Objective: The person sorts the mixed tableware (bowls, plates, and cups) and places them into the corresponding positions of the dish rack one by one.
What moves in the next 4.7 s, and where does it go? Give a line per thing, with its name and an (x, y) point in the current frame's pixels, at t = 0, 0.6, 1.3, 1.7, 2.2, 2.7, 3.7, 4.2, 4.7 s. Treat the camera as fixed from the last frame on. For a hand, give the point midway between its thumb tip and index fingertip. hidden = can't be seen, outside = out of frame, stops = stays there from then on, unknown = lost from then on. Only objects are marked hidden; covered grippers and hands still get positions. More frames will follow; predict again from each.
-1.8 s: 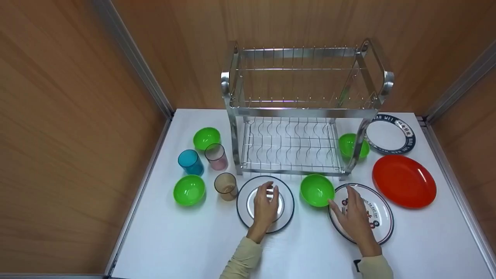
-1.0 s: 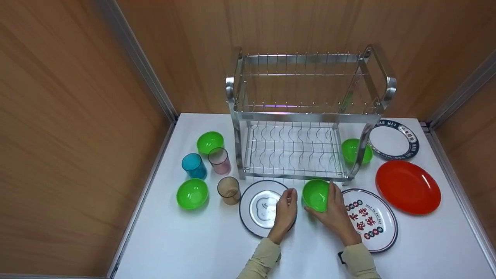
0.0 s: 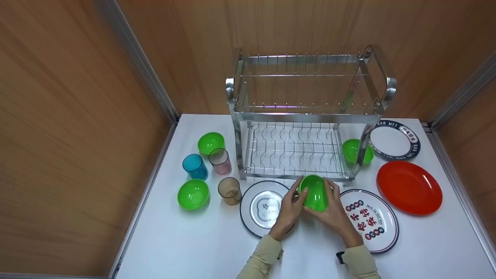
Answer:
green plastic bowl: (314, 193) (310, 186) (287, 156) (275, 144) (264, 133) (261, 130) (260, 124) stops
left hand: (301, 182) (300, 177) (279, 150) (270, 140) (263, 132) (263, 131) (258, 127) stops
right hand: (312, 193) (311, 190) (334, 190) (350, 190) (363, 179) (369, 169) (365, 158) (363, 153) (366, 160)

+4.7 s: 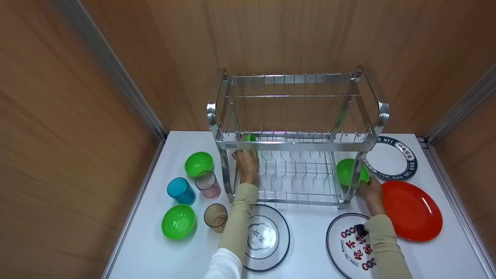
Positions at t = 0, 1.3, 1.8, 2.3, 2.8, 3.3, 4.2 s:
green plastic bowl: (353, 173) (379, 179) (385, 192) (378, 207) (358, 216) (341, 219) (332, 215)
left hand: (246, 146) (258, 156) (268, 167) (282, 183) (299, 196) (319, 201) (326, 201)
right hand: (361, 181) (388, 186) (395, 199) (387, 209) (366, 213) (348, 212) (335, 204)

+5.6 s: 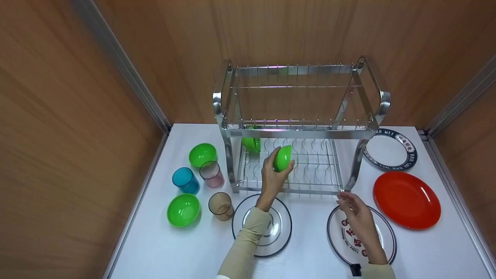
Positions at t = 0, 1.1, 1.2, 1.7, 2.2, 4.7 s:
green plastic bowl: (283, 158) (272, 142) (272, 141) (272, 141) (270, 140) hidden
left hand: (283, 154) (271, 139) stops
right hand: (336, 197) (366, 214) (368, 215) (377, 222) (383, 227) (387, 238)

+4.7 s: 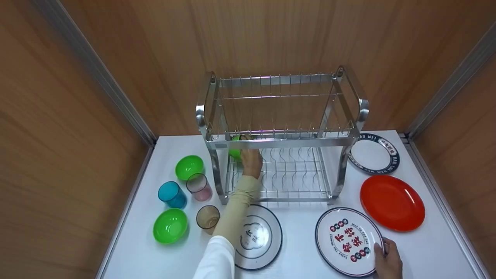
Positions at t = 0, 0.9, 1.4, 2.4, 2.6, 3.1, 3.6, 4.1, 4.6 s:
white plate with red characters: (350, 242) (342, 237) (340, 231) (334, 220) (333, 218) (330, 211) (329, 202) (333, 185) (324, 159)
right hand: (376, 242) (372, 232) (371, 223) (362, 205) (360, 202) (354, 194) (348, 190) (344, 189) (358, 201)

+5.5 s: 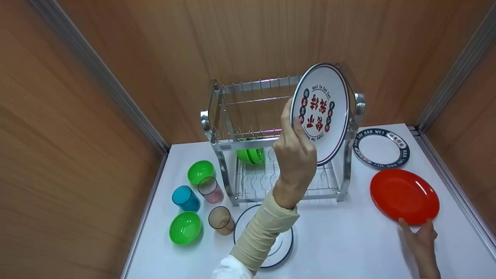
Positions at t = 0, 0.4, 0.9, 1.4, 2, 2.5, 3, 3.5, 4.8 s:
white plate with red characters: (321, 115) (324, 102) (333, 84) (338, 79) (338, 81) (334, 82) (336, 80) (338, 80) (344, 81)
left hand: (295, 111) (304, 94) (334, 78) (349, 78) (352, 75) (348, 77) (340, 70) (339, 70) (351, 81)

